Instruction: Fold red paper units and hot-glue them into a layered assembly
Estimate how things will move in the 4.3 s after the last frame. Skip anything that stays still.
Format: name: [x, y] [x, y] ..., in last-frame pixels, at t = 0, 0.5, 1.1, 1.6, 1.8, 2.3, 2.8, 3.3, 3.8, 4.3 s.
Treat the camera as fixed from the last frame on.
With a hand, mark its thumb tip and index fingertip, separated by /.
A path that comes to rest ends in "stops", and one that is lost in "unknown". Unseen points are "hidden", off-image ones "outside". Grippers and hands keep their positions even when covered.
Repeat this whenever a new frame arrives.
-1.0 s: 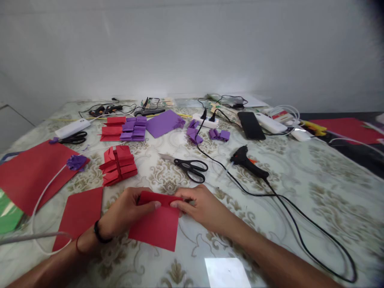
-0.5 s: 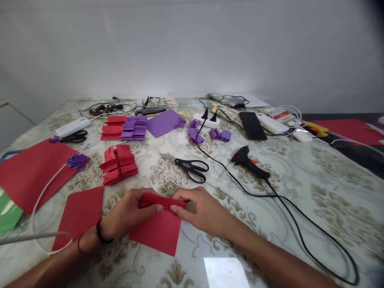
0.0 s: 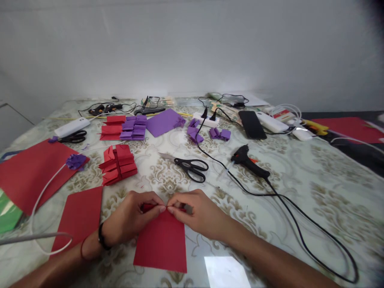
red paper sheet: [161, 236] [159, 234] [163, 235] [158, 232] [159, 229] [167, 234] [173, 222] [165, 240] [155, 217] [170, 240]
left hand: [164, 206]/[166, 212] [161, 200]/[157, 208] [164, 207]/[166, 212] [158, 200]/[158, 206] [159, 199]/[159, 205] [161, 207]/[162, 213] [158, 196]/[158, 201] [163, 212]/[165, 217] [148, 188]/[149, 193] [158, 209]/[157, 215]
right hand: [169, 208]/[167, 214] [178, 204]/[181, 210] [171, 209]/[171, 212] [185, 204]/[186, 207] [179, 201]/[178, 202] [173, 207]/[172, 214] [178, 196]/[178, 201] [174, 214]/[177, 222] [186, 184]/[185, 188] [173, 210]/[178, 223]

